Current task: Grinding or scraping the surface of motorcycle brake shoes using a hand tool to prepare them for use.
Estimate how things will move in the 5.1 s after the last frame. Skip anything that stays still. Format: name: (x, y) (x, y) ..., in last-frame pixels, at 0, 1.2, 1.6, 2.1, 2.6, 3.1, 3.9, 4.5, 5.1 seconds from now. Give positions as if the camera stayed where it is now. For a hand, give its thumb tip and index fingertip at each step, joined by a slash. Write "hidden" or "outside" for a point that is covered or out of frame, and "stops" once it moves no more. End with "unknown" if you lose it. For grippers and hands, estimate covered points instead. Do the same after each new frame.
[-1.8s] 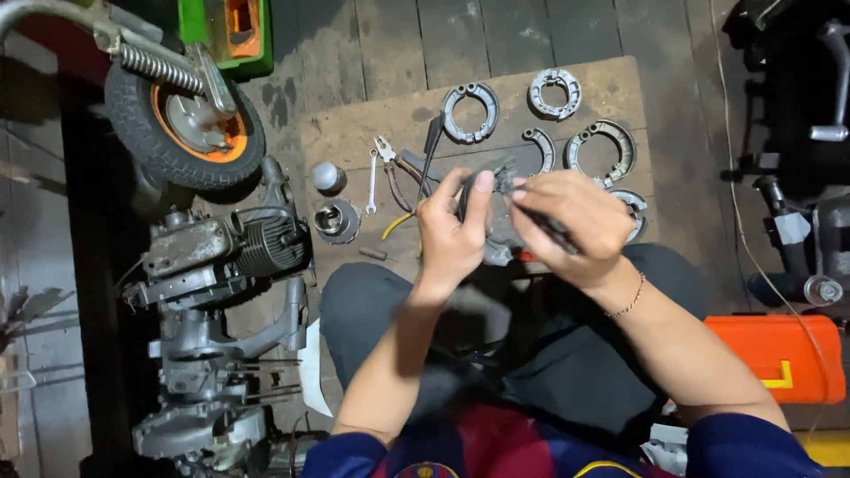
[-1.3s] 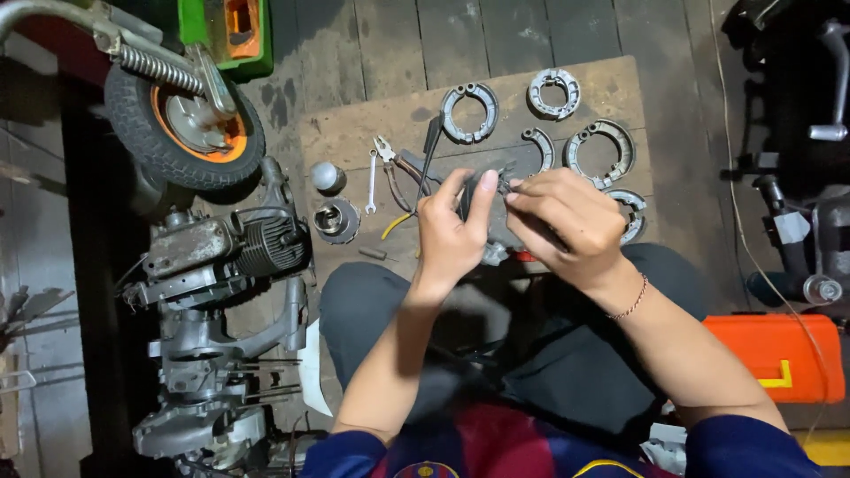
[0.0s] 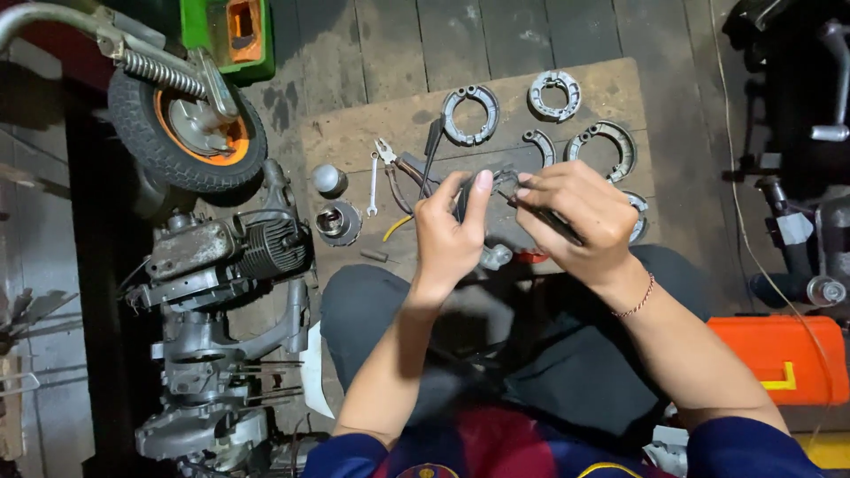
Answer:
curved brake shoe with grooved lining: (473, 207) (486, 211) (493, 217) (479, 213) (460, 242) (470, 253) (482, 266) stops
thin frayed wire brush tool: (541, 211) (589, 197) (560, 229) (599, 176) (601, 167) (568, 215) (545, 237) (551, 227) (547, 235)
left hand: (485, 175)/(491, 193) (443, 197)/(485, 204) (458, 214)/(482, 205) (427, 202)/(469, 209) (404, 170)/(462, 187) (425, 166)/(483, 223) (474, 176)/(513, 245) (475, 176)/(507, 242) (479, 175)/(507, 245)
right hand: (510, 192)/(518, 203) (536, 188)/(555, 199) (524, 204)/(543, 207) (554, 163)/(576, 159) (568, 153)/(585, 151) (536, 220)/(555, 208) (515, 224)/(524, 228) (518, 213)/(528, 218) (520, 224)/(525, 229)

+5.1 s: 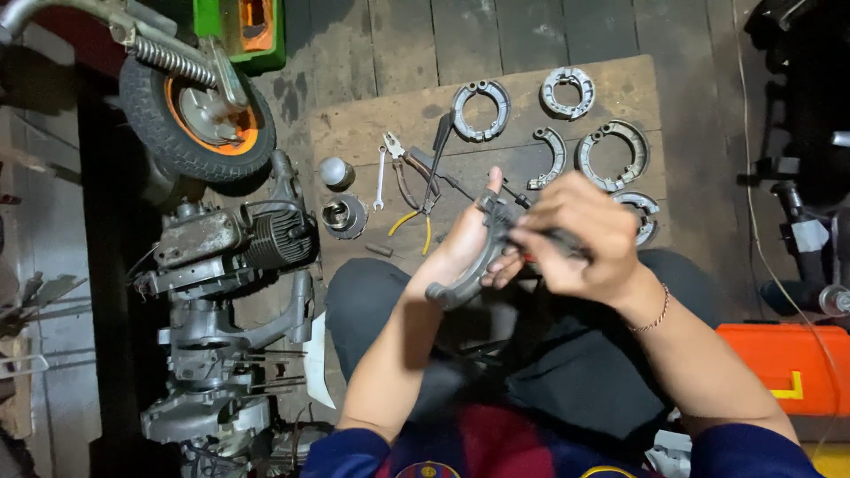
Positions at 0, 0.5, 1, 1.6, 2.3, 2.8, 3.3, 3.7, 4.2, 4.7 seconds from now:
left hand: (483, 173)/(509, 244) (479, 175)/(511, 242) (471, 171)/(502, 250) (470, 167)/(510, 238) (465, 166)/(495, 250) (463, 167)/(503, 242) (469, 168)/(508, 241) (471, 172)/(505, 247) stops
right hand: (522, 223)/(527, 228) (518, 224)/(528, 231) (522, 218)/(529, 224) (511, 231)/(524, 233) (528, 216)/(543, 216) (517, 212)/(527, 216) (517, 216)/(525, 220) (519, 216)/(525, 221) (517, 218)/(524, 222) (511, 226)/(521, 231)

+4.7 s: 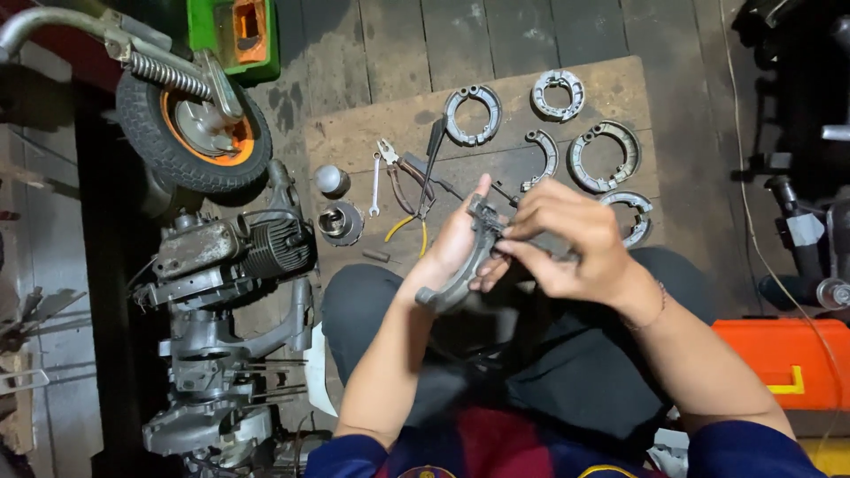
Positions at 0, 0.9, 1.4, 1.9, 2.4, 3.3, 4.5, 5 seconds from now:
curved brake shoe with grooved lining: (475, 259) (465, 250) (448, 255) (457, 250) (479, 244) (486, 230) (488, 233) (492, 238)
thin frayed wire brush tool: (537, 240) (583, 237) (599, 195) (600, 190) (598, 186) (519, 217) (524, 226) (524, 235)
left hand: (473, 175)/(496, 247) (450, 162)/(481, 236) (406, 163)/(459, 245) (410, 162)/(480, 231) (456, 164)/(473, 184) (462, 173)/(471, 187) (467, 176)/(471, 186) (481, 185)/(477, 202)
right hand: (508, 227)/(517, 232) (554, 219)/(572, 220) (574, 185)/(593, 186) (576, 176)/(597, 175) (564, 177)/(581, 175) (505, 205)/(504, 212) (508, 216)/(515, 218) (507, 225)/(517, 226)

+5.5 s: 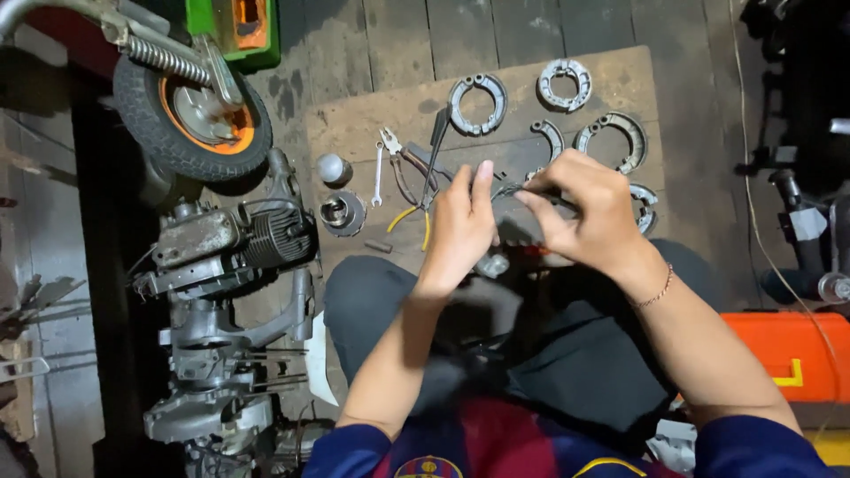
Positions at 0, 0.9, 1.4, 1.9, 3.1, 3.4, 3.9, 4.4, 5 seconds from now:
curved brake shoe with grooved lining: (495, 226) (478, 231) (469, 227) (467, 208) (423, 202) (427, 207) (458, 195) (454, 206) (463, 207)
thin frayed wire brush tool: (541, 197) (609, 172) (611, 155) (596, 160) (564, 172) (573, 169) (577, 174) (582, 180) (582, 169)
left hand: (486, 168)/(489, 193) (461, 155)/(491, 178) (444, 150)/(478, 181) (442, 145)/(470, 156) (371, 140)/(417, 161) (374, 148)/(430, 163) (430, 169)/(455, 185) (410, 213)/(458, 191) (420, 210)/(464, 192)
right hand: (517, 201)/(526, 202) (581, 165)/(595, 167) (583, 146)/(600, 145) (556, 153)/(576, 146) (538, 166)/(553, 157) (548, 163)/(563, 150) (556, 178)/(577, 156) (569, 166)/(574, 157) (571, 157)/(584, 150)

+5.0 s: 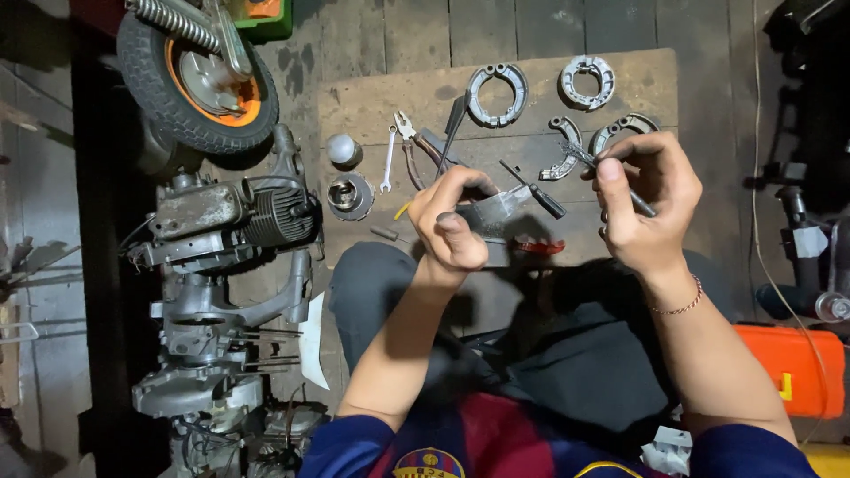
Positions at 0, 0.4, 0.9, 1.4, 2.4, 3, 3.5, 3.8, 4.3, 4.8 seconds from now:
curved brake shoe with grooved lining: (491, 210) (490, 210) (484, 203) (499, 212) (502, 218) (510, 225) (509, 221) (531, 237) (480, 189) (459, 190)
thin frayed wire brush tool: (612, 178) (618, 176) (622, 181) (611, 191) (546, 249) (542, 247) (545, 254) (616, 225) (665, 157) (630, 162)
left hand: (450, 212)/(490, 192) (450, 208)/(491, 195) (405, 179)/(476, 180) (446, 180)/(496, 187) (494, 275)/(505, 193) (543, 219)/(530, 189) (559, 238)/(499, 151) (547, 239)/(518, 178) (458, 148)/(479, 144) (417, 135)/(449, 149)
right hand: (603, 164)/(617, 157) (604, 163)/(615, 159) (609, 166)/(621, 160) (584, 201)/(602, 176) (532, 256)/(537, 257) (534, 263)/(532, 243) (532, 267)/(528, 249) (593, 203)/(613, 203) (643, 163)/(648, 142) (624, 174)/(634, 146)

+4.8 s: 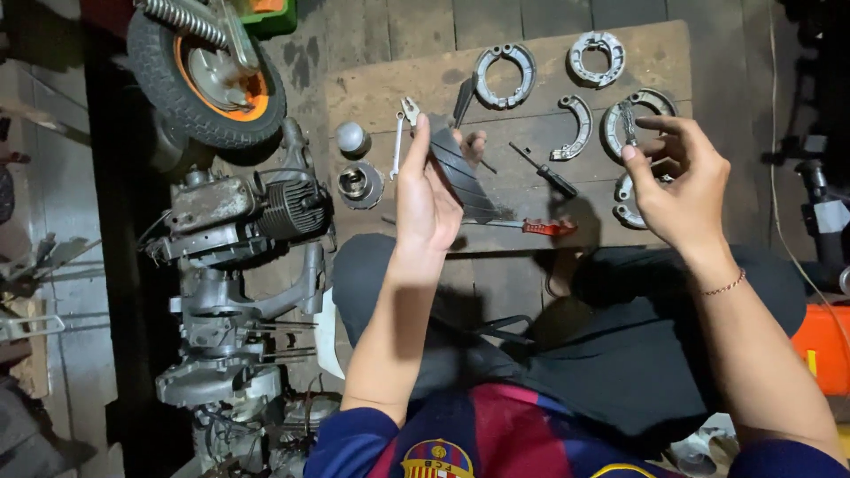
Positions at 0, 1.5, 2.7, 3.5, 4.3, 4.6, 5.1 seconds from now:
curved brake shoe with grooved lining: (461, 174) (327, 170) (408, 182) (461, 187) (459, 168) (465, 158) (484, 177)
thin frayed wire brush tool: (634, 138) hidden (500, 198) hidden hidden hidden hidden
needle pick with gray-brown handle: (389, 219) hidden hidden (522, 220) (529, 217) (525, 212) (534, 218)
left hand: (417, 120)/(450, 133) (268, 144)/(297, 135) (382, 139)/(393, 131) (428, 137)/(469, 142) (408, 136)/(494, 171) (428, 141)/(494, 170) (458, 152)/(485, 184)
right hand: (632, 153)/(641, 123) (526, 190)/(527, 180) (437, 169)/(439, 156) (501, 224)/(510, 201) (499, 221)/(529, 195) (505, 219)/(537, 196) (522, 222)/(545, 205)

